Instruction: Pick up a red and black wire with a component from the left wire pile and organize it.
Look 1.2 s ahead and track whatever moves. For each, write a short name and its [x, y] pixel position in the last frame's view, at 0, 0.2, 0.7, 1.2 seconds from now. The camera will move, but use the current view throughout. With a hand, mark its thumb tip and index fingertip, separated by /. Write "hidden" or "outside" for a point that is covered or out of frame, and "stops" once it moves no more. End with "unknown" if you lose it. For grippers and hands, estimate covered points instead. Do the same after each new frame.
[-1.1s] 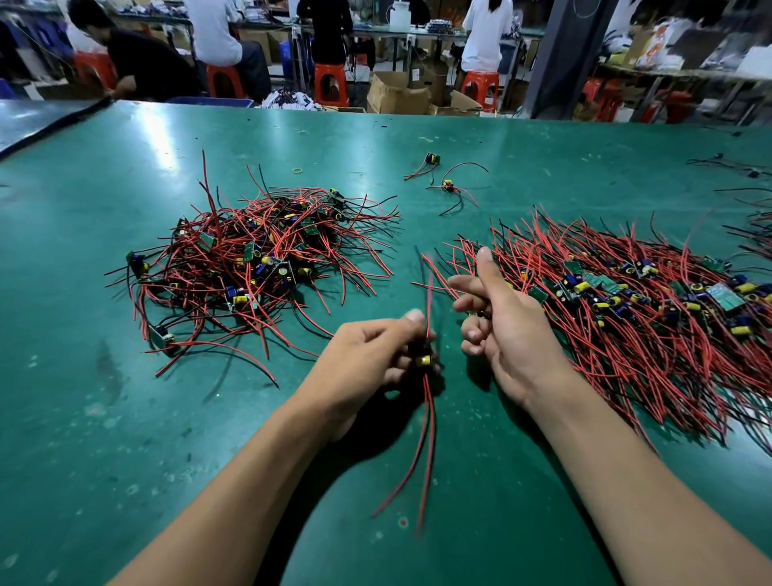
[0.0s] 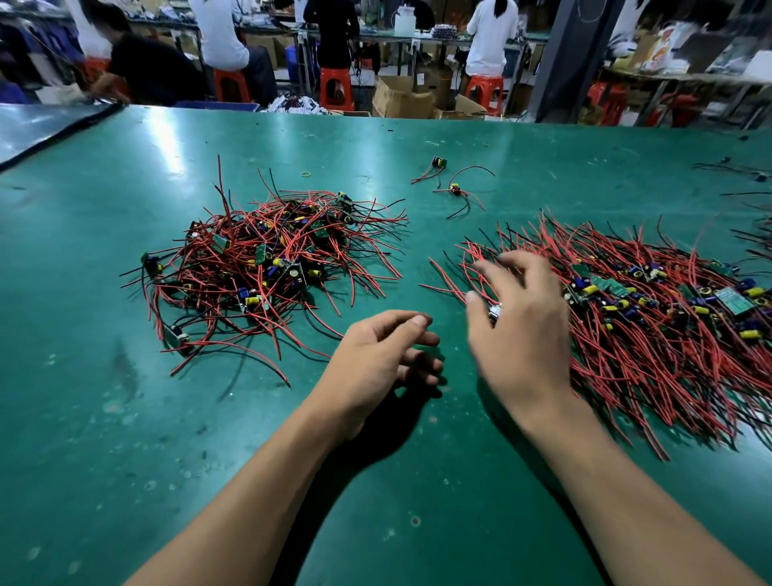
left hand: [422, 321]/[432, 325] [393, 323]/[396, 304] [340, 303]/[302, 262] [338, 299]/[323, 268]
right hand: [474, 296]/[484, 267] [413, 338]/[414, 328] [429, 327]/[429, 319] [433, 318]/[430, 317]

